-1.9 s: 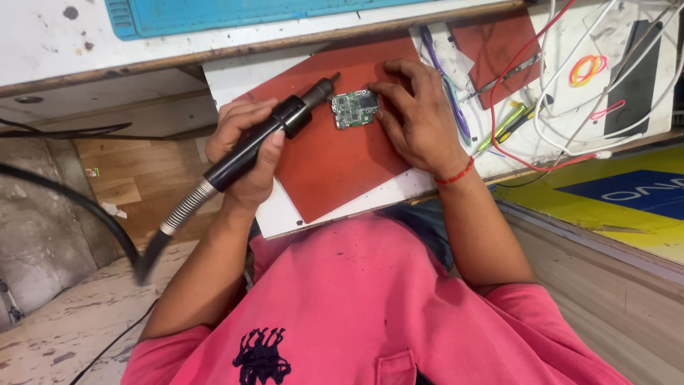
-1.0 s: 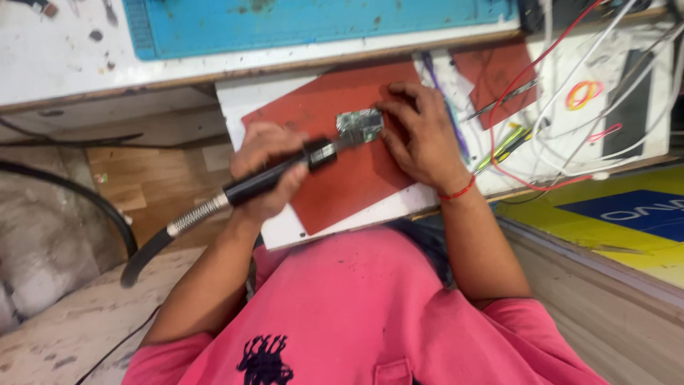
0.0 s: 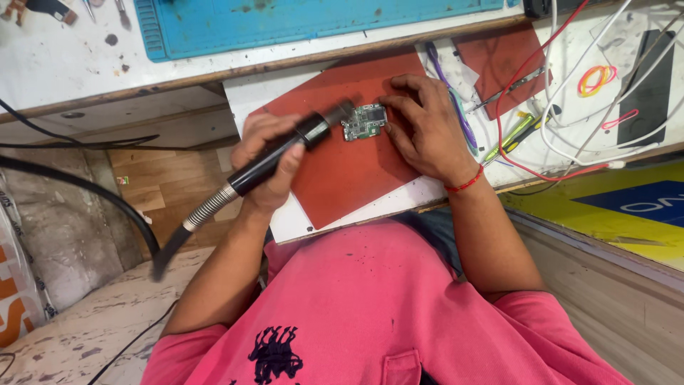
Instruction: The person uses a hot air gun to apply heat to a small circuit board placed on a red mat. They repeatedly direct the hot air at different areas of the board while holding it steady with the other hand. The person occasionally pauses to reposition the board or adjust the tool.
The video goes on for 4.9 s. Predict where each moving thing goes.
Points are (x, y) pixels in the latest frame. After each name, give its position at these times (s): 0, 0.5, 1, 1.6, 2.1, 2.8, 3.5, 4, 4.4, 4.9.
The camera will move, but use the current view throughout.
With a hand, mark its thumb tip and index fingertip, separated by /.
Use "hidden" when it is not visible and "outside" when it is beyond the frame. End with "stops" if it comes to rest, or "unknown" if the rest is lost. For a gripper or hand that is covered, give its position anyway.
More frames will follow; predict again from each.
black hot air gun: (276, 156) (275, 158) (275, 158) (285, 170) (295, 178) (288, 167) (289, 166) (288, 169) (278, 161) (274, 162)
left hand: (299, 147)/(293, 124) (298, 149)/(292, 127) (300, 150)/(295, 132) (313, 170)/(310, 148) (325, 176)/(318, 151) (317, 164)/(311, 139) (319, 164)/(313, 139) (318, 166)/(312, 143) (306, 151)/(299, 132) (298, 151)/(292, 131)

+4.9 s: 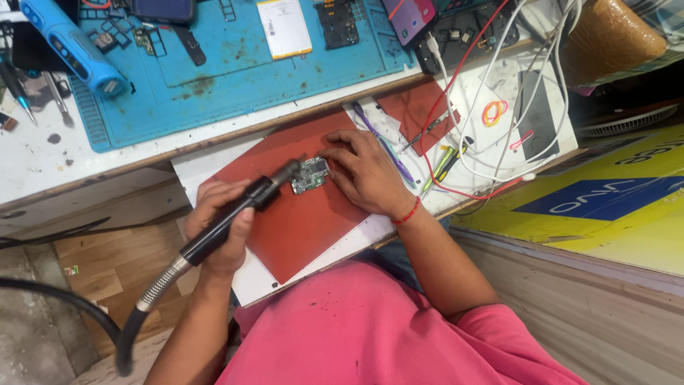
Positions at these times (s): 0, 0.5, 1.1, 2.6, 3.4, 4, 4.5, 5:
left hand: (250, 209)/(243, 192) (250, 209)/(244, 193) (260, 216)/(255, 198) (263, 210)/(256, 194) (253, 209)/(248, 193) (261, 219)/(257, 202) (263, 219)/(257, 202) (257, 221)/(254, 202)
right hand: (329, 173)/(323, 152) (328, 171)/(322, 151) (329, 171)/(322, 151) (349, 369)/(261, 333) (331, 174)/(322, 157) (333, 174)/(320, 154) stops

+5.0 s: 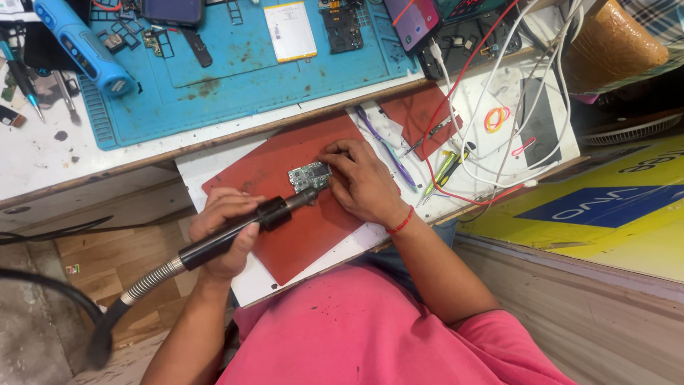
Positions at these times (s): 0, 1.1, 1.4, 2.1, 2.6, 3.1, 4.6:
black hot air gun: (233, 234) (221, 222) (231, 226) (217, 225) (218, 226) (221, 232) (239, 233)
left hand: (261, 224)/(257, 205) (239, 205)/(236, 191) (255, 214)/(249, 200) (230, 215)/(230, 197) (234, 213)/(232, 197) (239, 217)/(238, 205) (263, 226)/(258, 206)

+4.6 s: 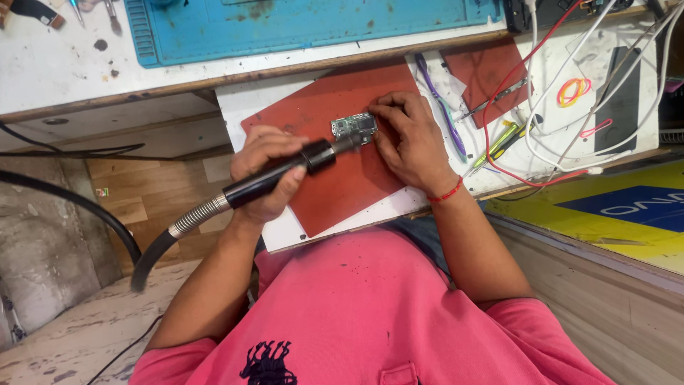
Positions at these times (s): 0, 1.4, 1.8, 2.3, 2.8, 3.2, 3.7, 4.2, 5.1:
left hand: (304, 172)/(300, 150) (292, 159)/(287, 143) (298, 162)/(293, 146) (295, 163)/(293, 145) (305, 171)/(300, 150) (295, 164)/(291, 146) (306, 177)/(302, 159) (305, 177)/(300, 156) (299, 169)/(296, 150)

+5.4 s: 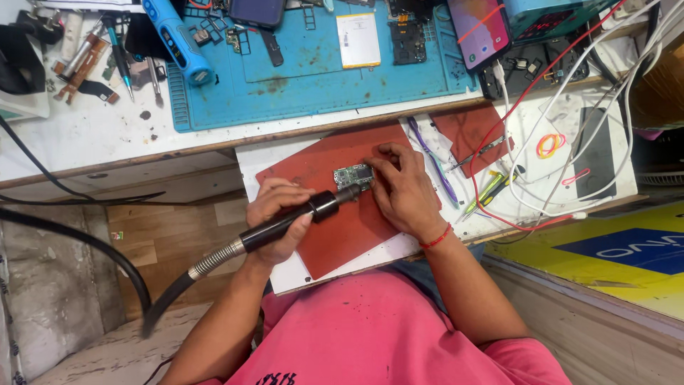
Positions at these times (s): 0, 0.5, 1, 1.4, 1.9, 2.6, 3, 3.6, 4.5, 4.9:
black hot air gun: (287, 222) (273, 218) (279, 214) (286, 222) (286, 227) (287, 225) (284, 213) (290, 223) (286, 218) (275, 215)
left hand: (311, 218)/(309, 198) (290, 209)/(291, 195) (299, 204)/(294, 191) (311, 218)/(306, 201) (311, 222)/(308, 204) (311, 220)/(308, 201) (304, 204)/(298, 188) (316, 215)/(310, 196) (308, 213)/(306, 197) (296, 202)/(294, 189)
right hand: (376, 181)/(366, 160) (359, 196)/(362, 164) (378, 184)/(366, 160) (380, 179)/(369, 158) (379, 178)/(373, 156) (379, 179)/(370, 157) (378, 177)/(371, 159) (378, 173)/(370, 153) (381, 179)/(373, 158) (379, 181)/(370, 161)

